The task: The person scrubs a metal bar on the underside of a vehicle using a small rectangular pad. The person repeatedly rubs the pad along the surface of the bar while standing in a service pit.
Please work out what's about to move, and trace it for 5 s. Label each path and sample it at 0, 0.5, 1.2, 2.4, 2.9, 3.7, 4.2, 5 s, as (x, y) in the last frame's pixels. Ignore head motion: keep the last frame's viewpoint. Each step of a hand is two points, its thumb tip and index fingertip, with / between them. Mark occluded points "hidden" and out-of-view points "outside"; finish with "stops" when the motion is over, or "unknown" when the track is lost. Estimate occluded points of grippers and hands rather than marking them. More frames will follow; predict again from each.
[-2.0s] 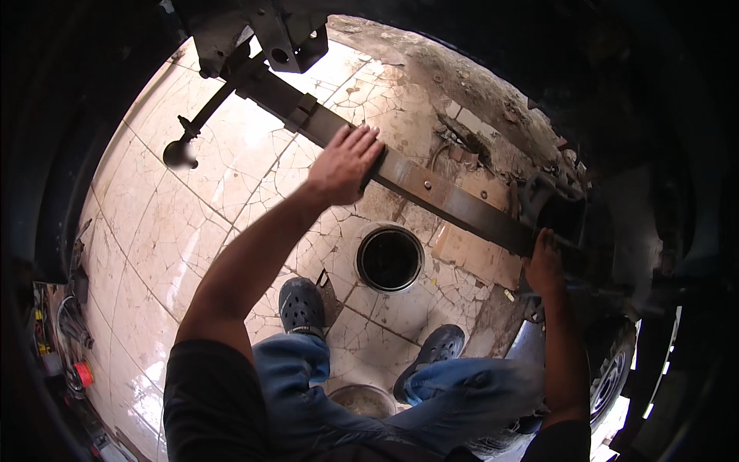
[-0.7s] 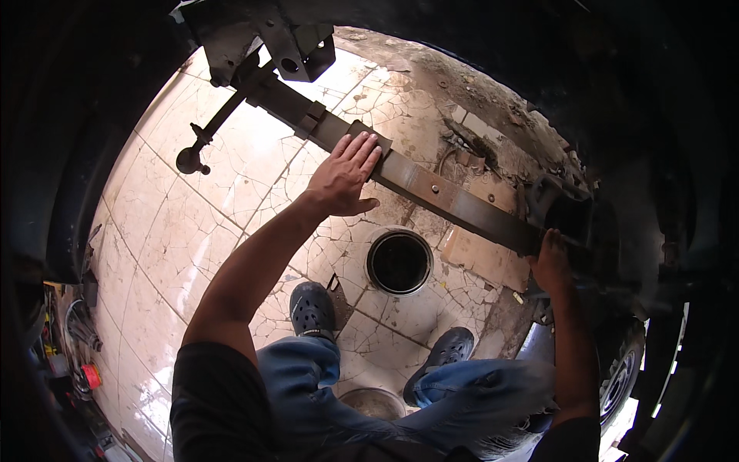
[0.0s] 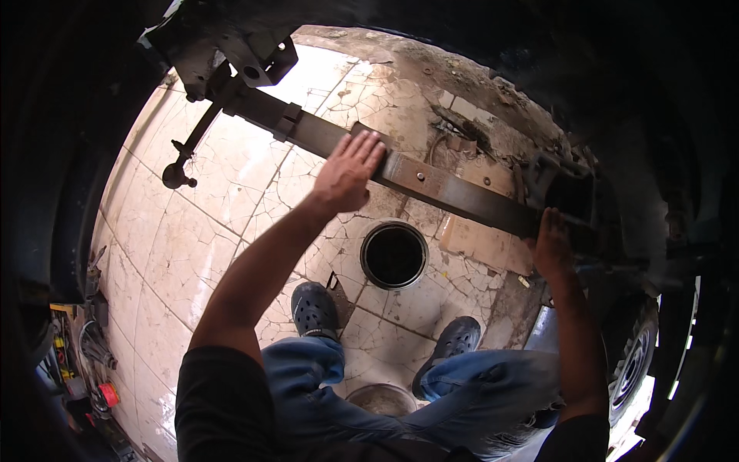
small dark rectangular sanding pad: (365, 151) (359, 148) (374, 157) (379, 158) (391, 164) (369, 168) (366, 154) (364, 159)
left hand: (367, 190)/(377, 141) (360, 184)/(369, 135) (371, 192)/(390, 147) (378, 178)/(396, 142) (381, 186)/(405, 154) (361, 192)/(379, 157) (358, 174)/(379, 138) (349, 184)/(370, 147)

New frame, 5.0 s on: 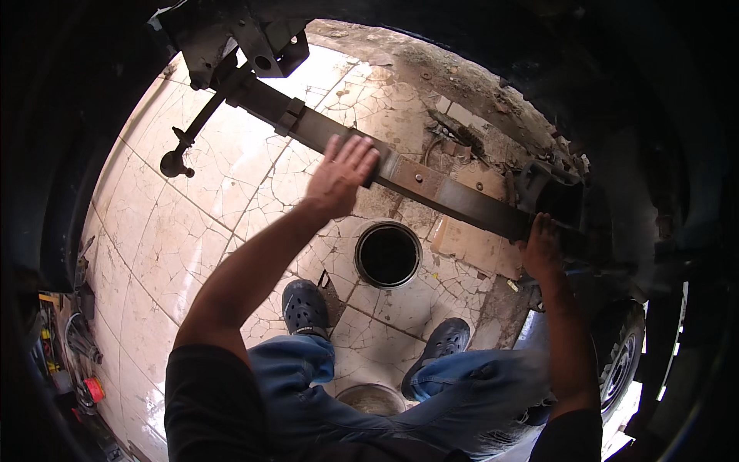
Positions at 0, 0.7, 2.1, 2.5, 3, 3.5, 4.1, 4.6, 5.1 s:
small dark rectangular sanding pad: (361, 158) (324, 139) (364, 160) (375, 161) (391, 162) (393, 171) (392, 174) (388, 165) (389, 167)
left hand: (346, 182)/(368, 146) (327, 166)/(338, 127) (354, 184)/(377, 147) (362, 183)/(390, 144) (389, 190)/(406, 148) (386, 200)/(408, 159) (387, 200)/(407, 160) (386, 190)/(403, 151) (388, 187)/(404, 153)

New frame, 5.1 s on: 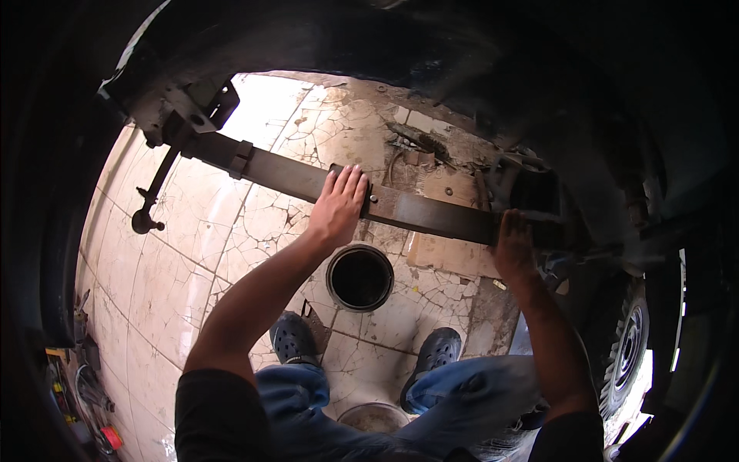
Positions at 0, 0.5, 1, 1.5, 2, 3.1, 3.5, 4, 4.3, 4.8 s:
small dark rectangular sanding pad: (349, 191) (347, 190) (352, 193) (352, 192) (351, 191) (351, 206) (353, 206) (350, 208) (353, 195) (341, 204)
left hand: (351, 210)/(361, 174) (353, 202)/(361, 172) (354, 207)/(367, 175) (352, 211)/(364, 176) (349, 211)/(365, 174) (348, 234)/(365, 191) (348, 235)/(367, 189) (348, 234)/(365, 191) (354, 218)/(367, 178) (340, 228)/(356, 186)

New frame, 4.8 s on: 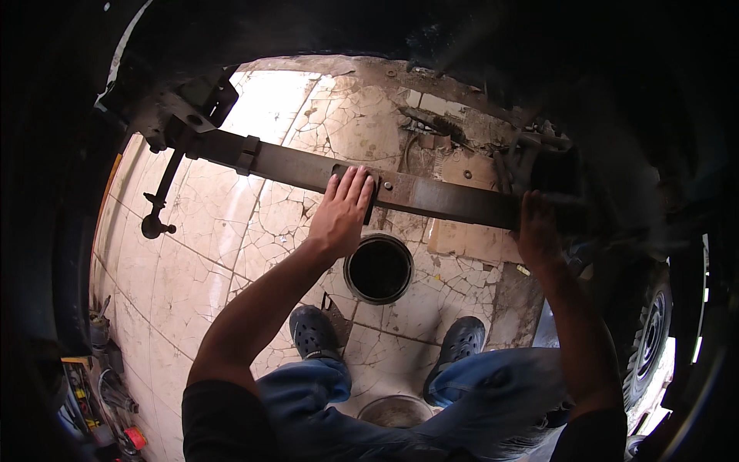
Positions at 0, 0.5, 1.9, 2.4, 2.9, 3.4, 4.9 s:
small dark rectangular sanding pad: (352, 194) (343, 197) (358, 187) (357, 186) (362, 181) (362, 186) (362, 194)
left hand: (353, 219)/(367, 175) (346, 219)/(357, 179) (357, 208)/(374, 170) (358, 207)/(371, 167) (361, 202)/(376, 162) (360, 208)/(376, 168) (360, 218)/(376, 175)

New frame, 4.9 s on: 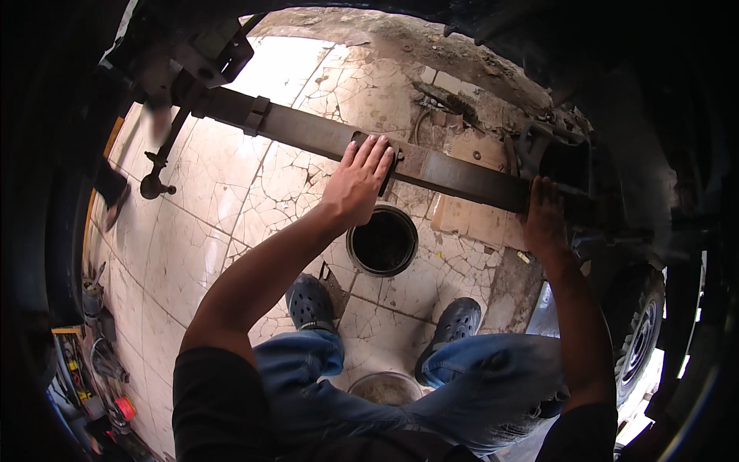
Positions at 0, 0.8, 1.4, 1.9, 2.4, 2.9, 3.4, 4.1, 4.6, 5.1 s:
small dark rectangular sanding pad: (372, 163) (372, 162) (366, 164) (368, 160) (366, 155) (368, 146) stops
left hand: (367, 187)/(388, 145) (367, 188)/(388, 146) (364, 190)/(385, 145) (363, 190)/(385, 143) (363, 184)/(384, 139) (366, 174)/(383, 129) (369, 176)/(387, 128) unknown

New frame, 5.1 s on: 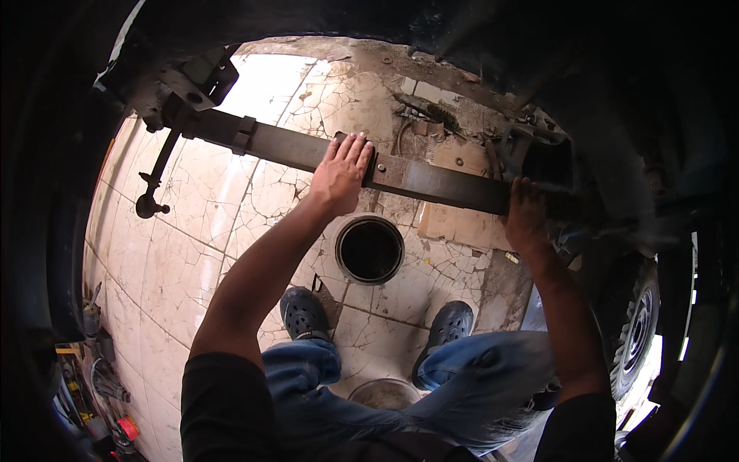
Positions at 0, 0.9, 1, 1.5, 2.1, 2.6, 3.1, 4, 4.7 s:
small dark rectangular sanding pad: (353, 159) (360, 167) (357, 157) (360, 171) (348, 174) (348, 169) (350, 173) (351, 178) (349, 159)
left hand: (348, 182)/(366, 140) (356, 196)/(374, 147) (356, 187)/(372, 139) (358, 195)/(374, 152) (347, 198)/(366, 158) (346, 198)/(366, 149) (349, 199)/(368, 156) (347, 203)/(366, 158) (346, 185)/(363, 139)

